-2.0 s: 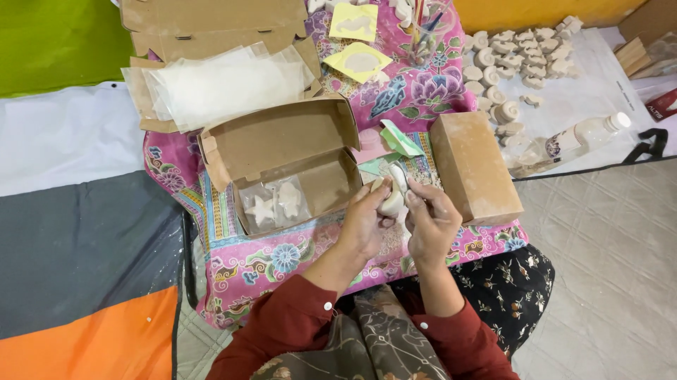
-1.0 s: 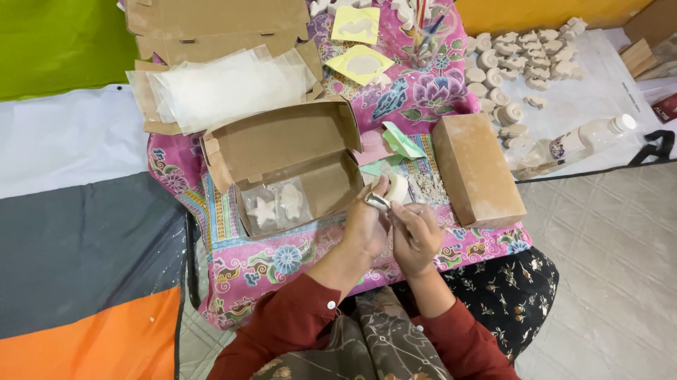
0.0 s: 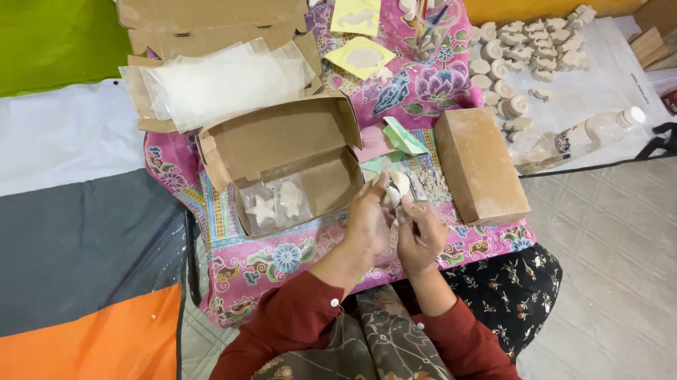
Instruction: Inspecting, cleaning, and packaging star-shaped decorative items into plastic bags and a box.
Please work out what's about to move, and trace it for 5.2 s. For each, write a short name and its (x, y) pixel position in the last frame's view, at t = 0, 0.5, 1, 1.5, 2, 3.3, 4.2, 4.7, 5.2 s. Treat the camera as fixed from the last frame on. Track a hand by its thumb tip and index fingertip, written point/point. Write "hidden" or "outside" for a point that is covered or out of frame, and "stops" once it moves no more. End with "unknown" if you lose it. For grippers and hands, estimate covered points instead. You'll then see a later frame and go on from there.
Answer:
white spiral shell plaster piece: (398, 186) (401, 201) (399, 195) (391, 189) (395, 183) (403, 190) (400, 191) (395, 186) (397, 182)
small metal nail clipper: (395, 198) (415, 173) (411, 173) (401, 177) (401, 187) (413, 165) (411, 167) (405, 186) (394, 200)
left hand: (385, 176)/(388, 183) (403, 184)/(403, 183) (397, 178)/(401, 183) (388, 172)/(390, 182) (386, 169)/(390, 179) (402, 173)/(402, 171) (396, 173)/(397, 170) (390, 168)/(392, 170) (386, 170)/(392, 176)
right hand: (397, 209)/(399, 205) (426, 189)/(427, 182) (420, 188)/(420, 183) (407, 193)/(406, 194) (407, 197)/(407, 195) (423, 172)/(423, 170) (422, 180)/(418, 181) (412, 199)/(411, 195) (404, 209)/(402, 207)

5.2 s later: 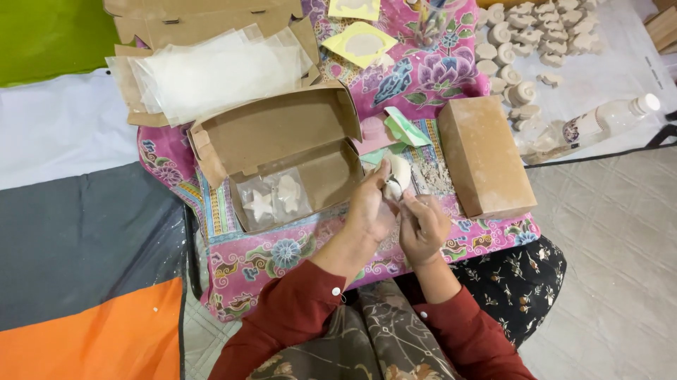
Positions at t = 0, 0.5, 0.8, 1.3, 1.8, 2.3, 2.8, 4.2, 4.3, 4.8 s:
white spiral shell plaster piece: (399, 174) (390, 172) (390, 179) (389, 183) (390, 183) (391, 185) stops
small metal nail clipper: (396, 192) (401, 192) (401, 163) (399, 170) (391, 187) (389, 188) (398, 180) (419, 194) (413, 196) (406, 194)
left hand: (387, 162)/(394, 168) (385, 158)/(384, 167) (364, 150)/(390, 151) (364, 156)/(395, 154) (362, 156)/(401, 155) (364, 161)/(400, 160) (372, 166)/(404, 166) (366, 168)/(402, 170) stops
right hand: (405, 201)/(404, 200) (414, 204)/(411, 198) (412, 173)/(410, 166) (410, 183)/(408, 177) (400, 201)/(398, 202) (400, 199)/(397, 199) (409, 189)/(408, 185) (428, 210)/(425, 208) (424, 210)/(421, 206) (416, 206)/(414, 201)

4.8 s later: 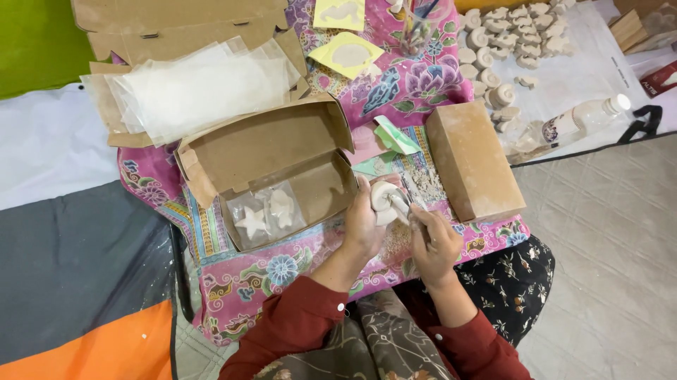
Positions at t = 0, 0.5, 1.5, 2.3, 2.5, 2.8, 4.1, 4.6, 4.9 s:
white spiral shell plaster piece: (385, 202) (390, 205) (389, 207) (383, 199) (387, 201) (388, 197) (392, 179) (398, 188) (399, 188)
small metal nail clipper: (401, 206) (413, 205) (401, 204) (389, 224) (397, 213) (388, 215) (394, 187) (410, 177) (410, 186)
left hand: (361, 177)/(395, 176) (368, 181)/(401, 183) (379, 181)/(406, 188) (355, 179)/(388, 179) (360, 177)/(395, 178) (366, 176)/(391, 176) (366, 151)/(400, 152) (378, 158)/(406, 160) (380, 162)/(409, 163)
right hand: (412, 217)/(409, 213) (414, 208)/(413, 196) (409, 203)/(404, 203) (386, 230)/(391, 223) (395, 218)/(404, 207) (392, 222)/(396, 210) (399, 195)/(403, 185) (417, 188)/(420, 177) (416, 195)/(420, 185)

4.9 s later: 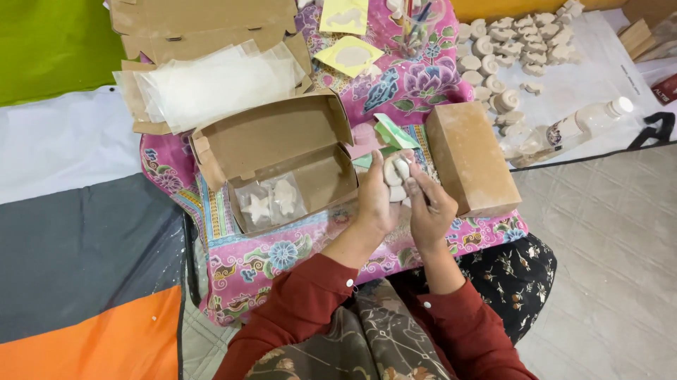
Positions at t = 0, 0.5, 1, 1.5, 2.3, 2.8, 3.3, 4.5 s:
white spiral shell plaster piece: (396, 176) (398, 176) (391, 176) (390, 176) (389, 188) (376, 186) (377, 190) (383, 189)
small metal nail clipper: (403, 171) (410, 164) (388, 179) (385, 178) (400, 171) (383, 181) (385, 176) (393, 165)
left hand: (377, 152)/(405, 153) (377, 147)/(406, 149) (367, 147)/(398, 148) (366, 153)/(394, 152) (382, 154)/(395, 170) (365, 151)/(388, 159) (375, 159)/(389, 166) (381, 163)/(390, 167)
right hand: (409, 180)/(412, 171) (416, 174)/(418, 165) (393, 190)/(397, 181) (387, 190)/(391, 180) (407, 178)/(410, 160) (390, 192)/(390, 186) (392, 191)/(392, 182) (401, 174)/(400, 167)

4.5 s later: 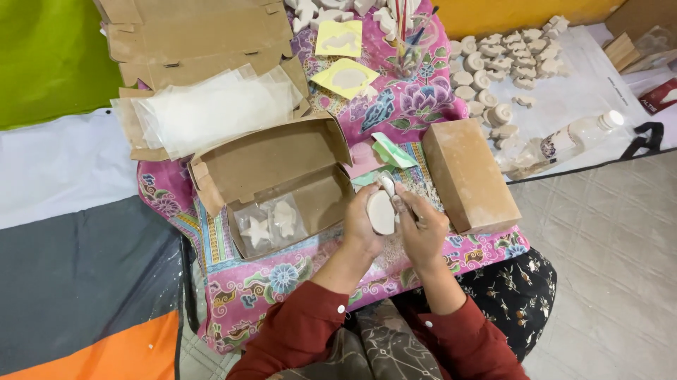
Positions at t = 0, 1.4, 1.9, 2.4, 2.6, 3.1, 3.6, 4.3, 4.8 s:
white spiral shell plaster piece: (381, 212) (373, 202) (374, 207) (367, 200) (373, 199) (375, 206) (373, 203) (391, 197) (388, 197)
small metal nail clipper: (389, 189) (370, 216) (383, 205) (401, 205) (397, 203) (373, 208) (368, 208) (411, 184) (399, 197)
left hand: (378, 187)/(387, 190) (368, 178)/(380, 183) (366, 179)/(378, 184) (353, 165)/(377, 175) (371, 170)/(385, 174) (375, 177)/(385, 181) (372, 175)/(380, 180) (383, 184)/(387, 176) (379, 182)/(384, 182)
right hand: (398, 198)/(396, 191) (379, 229)/(378, 225) (389, 215)/(388, 210) (410, 219)/(407, 208) (400, 219)/(404, 209) (388, 213)/(384, 209) (388, 217)/(380, 212) (417, 198)/(422, 183) (404, 216)/(406, 201)

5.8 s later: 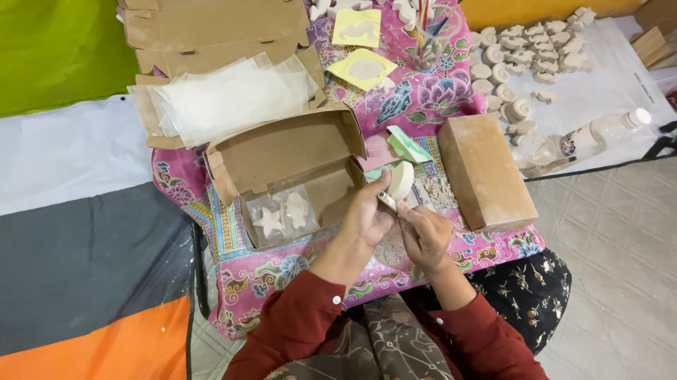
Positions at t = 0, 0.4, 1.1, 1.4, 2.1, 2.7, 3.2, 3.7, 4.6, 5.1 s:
white spiral shell plaster piece: (400, 182) (399, 191) (385, 181) (389, 185) (380, 185) (397, 203) (402, 201) (418, 193) (444, 181) hidden
small metal nail clipper: (388, 202) (409, 190) (380, 196) (391, 188) (409, 211) hidden hidden hidden hidden hidden
left hand: (390, 167)/(395, 177) (388, 167)/(415, 173) (356, 160)/(394, 162) (366, 165)/(396, 166) (353, 163)/(394, 165) (399, 181)/(409, 178) (404, 173)/(411, 182) (398, 171)/(409, 160) (434, 237)/(430, 198) (410, 188)/(424, 172)
right hand: (402, 216)/(399, 208) (412, 201)/(416, 192) (390, 215)/(390, 198) (400, 206)/(397, 191) (406, 215)/(408, 204) (405, 179)/(382, 174) (409, 202)/(427, 203) (390, 206)/(394, 193) (455, 173)/(437, 172) (432, 180)/(452, 137)

